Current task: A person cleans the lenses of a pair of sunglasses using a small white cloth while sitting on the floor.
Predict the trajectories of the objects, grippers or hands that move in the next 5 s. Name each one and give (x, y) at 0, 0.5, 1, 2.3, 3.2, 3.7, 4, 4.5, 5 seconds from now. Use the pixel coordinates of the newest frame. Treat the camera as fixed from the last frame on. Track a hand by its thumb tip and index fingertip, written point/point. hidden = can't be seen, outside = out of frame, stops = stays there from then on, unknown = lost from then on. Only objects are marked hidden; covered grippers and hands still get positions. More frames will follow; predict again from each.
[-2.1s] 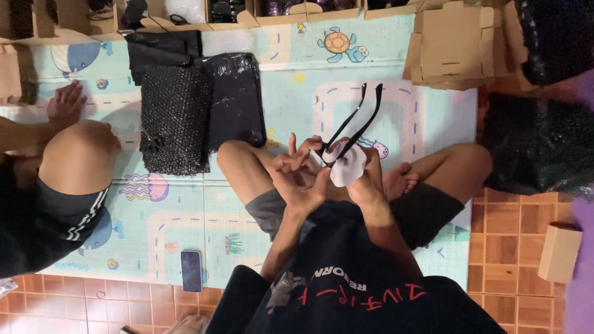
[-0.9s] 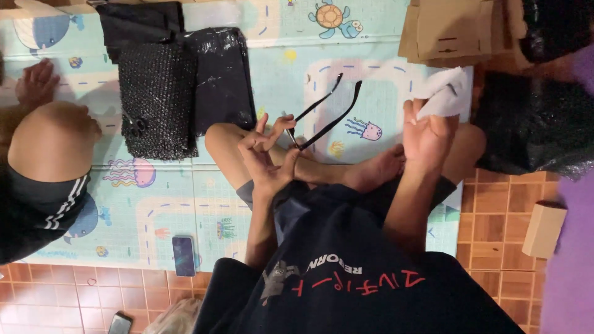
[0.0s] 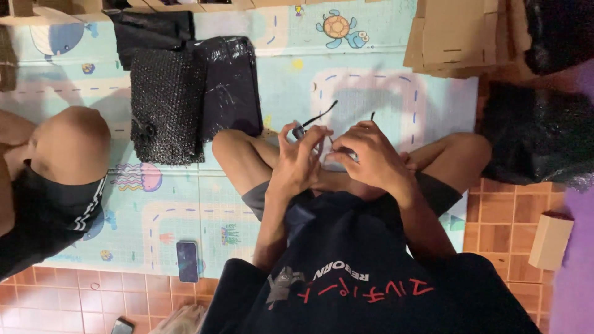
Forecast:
black sunglasses: (318, 136) (329, 154) (335, 169) (344, 157) (319, 140) (322, 138) (329, 133) (336, 147) (337, 151)
small white cloth: (334, 154) (355, 169) (378, 178) (400, 119) (423, 112) (326, 142) (329, 142) (327, 140) (332, 138)
left hand: (321, 154)/(325, 130) (333, 169)/(333, 146) (334, 180)/(334, 157) (341, 170)/(340, 150) (316, 153)/(270, 133) (320, 156)/(273, 139) (336, 157)/(295, 114) (332, 158)/(317, 132) (331, 157)/(319, 140)
right hand: (330, 154)/(333, 150) (351, 169)/(353, 168) (378, 178)/(372, 178) (407, 119)/(398, 133) (424, 135)/(423, 146) (329, 141)/(326, 138) (333, 136)/(334, 149) (323, 139)/(322, 146) (332, 133)/(330, 134)

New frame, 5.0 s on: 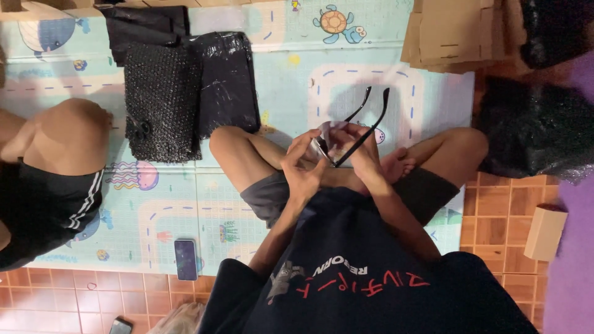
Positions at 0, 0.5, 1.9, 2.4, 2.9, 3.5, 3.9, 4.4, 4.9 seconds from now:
black sunglasses: (336, 146) (329, 143) (353, 156) (339, 147) (310, 134) (313, 141) (304, 138) (307, 129) (334, 117)
small white cloth: (330, 133) (334, 127) (375, 105) (412, 92) (390, 96) (361, 94) (336, 140) (332, 143) (340, 154)
left hand: (330, 152)/(318, 135) (333, 150)/(320, 134) (344, 160)/(341, 143) (337, 157)/(330, 139) (323, 141)/(313, 124) (338, 150)/(329, 140) (325, 146)/(316, 145) (314, 136)/(314, 126) (330, 181)/(347, 155)
right hand: (330, 128)/(328, 130) (338, 120)/(341, 130) (379, 100)/(379, 119) (423, 92)/(409, 105) (398, 102)/(394, 98) (371, 103)/(363, 115) (333, 133)/(329, 136) (323, 148)/(326, 142) (333, 155)/(336, 156)

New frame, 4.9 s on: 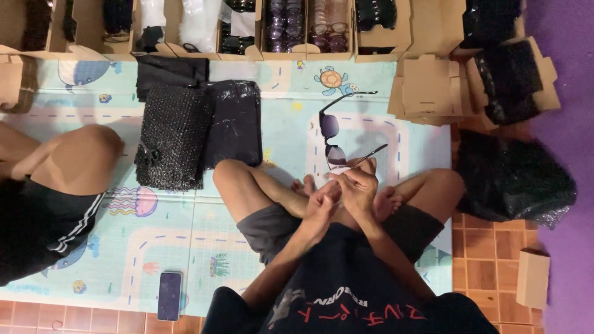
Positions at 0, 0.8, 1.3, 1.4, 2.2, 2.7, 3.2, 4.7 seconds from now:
black sunglasses: (334, 139) (352, 168) (338, 162) (332, 156) (348, 160) (356, 163) (352, 170) (321, 196)
small white cloth: (339, 172) (342, 178) (319, 175) (312, 170) (314, 162) (333, 173) (348, 199) (321, 172)
left hand: (331, 192)/(344, 174) (342, 193)/(335, 182) (320, 176)/(315, 173) (311, 168)/(306, 165) (315, 166)/(312, 163) (325, 171)/(324, 172) (338, 192)/(342, 196) (326, 175)/(318, 182)
right hand: (332, 172)/(336, 173) (347, 186)/(341, 191) (328, 191)/(329, 169) (331, 191)/(330, 175) (350, 175)/(347, 156) (350, 163)/(344, 157) (344, 167)/(338, 172) (328, 185)/(328, 186)

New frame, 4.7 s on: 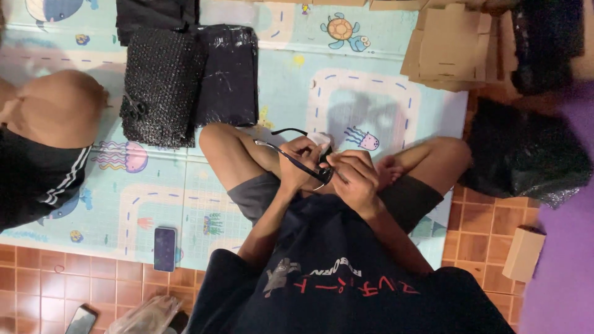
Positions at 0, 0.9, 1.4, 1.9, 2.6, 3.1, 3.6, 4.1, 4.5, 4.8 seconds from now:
black sunglasses: (316, 171) (339, 149) (348, 146) (359, 143) (381, 147) (337, 154) (334, 156) (334, 155) (330, 160) (334, 161)
small white cloth: (319, 143) (310, 113) (290, 105) (298, 141) (268, 109) (330, 129) (321, 136) (319, 122) (308, 105) (306, 112)
left hand: (325, 146)/(315, 154) (310, 118)/(307, 133) (291, 105)/(289, 119) (304, 135)/(300, 137) (267, 117)/(278, 124) (334, 139)/(334, 139) (324, 131)/(321, 130) (319, 115)/(313, 125) (301, 97)/(300, 100) (301, 110)/(302, 103)
right hand: (325, 160)/(325, 162) (337, 152)/(342, 154) (348, 155)/(352, 160) (364, 146)/(362, 148) (388, 152)/(387, 152) (345, 156)/(340, 164) (338, 156)/(335, 168) (336, 155)/(328, 163) (330, 164)/(328, 170) (336, 163)/(335, 169)

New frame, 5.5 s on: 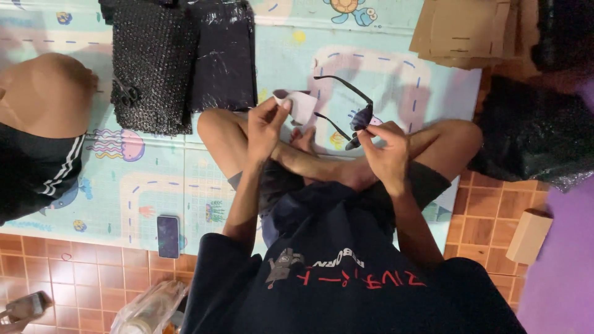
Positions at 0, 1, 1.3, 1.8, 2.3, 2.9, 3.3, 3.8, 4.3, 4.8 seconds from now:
black sunglasses: (356, 123) (339, 129) (336, 132) (336, 129) stops
small white cloth: (296, 106) (326, 129) (323, 116) (325, 122) (324, 126) (325, 115) (324, 119) (323, 109) (327, 107) (317, 104)
left hand: (286, 104)/(290, 107) (319, 113)/(338, 114) (296, 105)/(321, 100) (313, 119)/(322, 97) (308, 127)/(313, 102) (315, 123)/(315, 100) (307, 117)/(310, 90) (293, 117)/(305, 88) (293, 113)/(307, 82) (314, 116)/(298, 92)
right hand: (362, 129)/(363, 127) (342, 133)/(351, 147) (341, 136)/(352, 151) (340, 135)/(349, 149) (342, 131)/(353, 147) (339, 133)/(349, 147) (338, 134)/(348, 147) (340, 133)/(348, 147) stops

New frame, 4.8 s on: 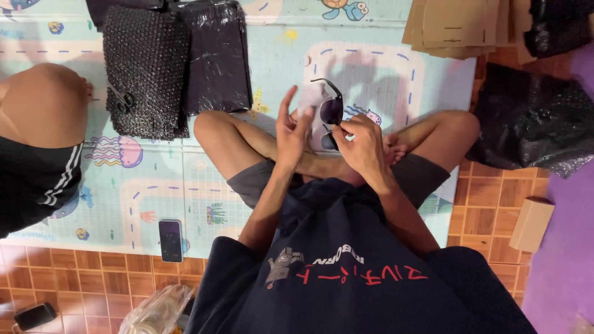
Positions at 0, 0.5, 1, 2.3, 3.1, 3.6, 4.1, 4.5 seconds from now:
small white cloth: (311, 100) (317, 116) (317, 120) (315, 111) (313, 115) (313, 121) (312, 116) (314, 123)
left hand: (308, 113)/(291, 89) (307, 118)/(302, 93) (318, 132)/(306, 91) (283, 121)/(292, 88) (295, 109)/(304, 88) (287, 115)/(301, 87) (286, 119)/(297, 86) (296, 118)/(306, 88)
right hand: (336, 124)/(346, 140) (333, 127)/(343, 142) (335, 126)/(344, 141) (329, 134)/(336, 148) (332, 133)/(342, 146) (332, 130)/(341, 144) (336, 127)/(346, 141) (338, 124)/(346, 136)

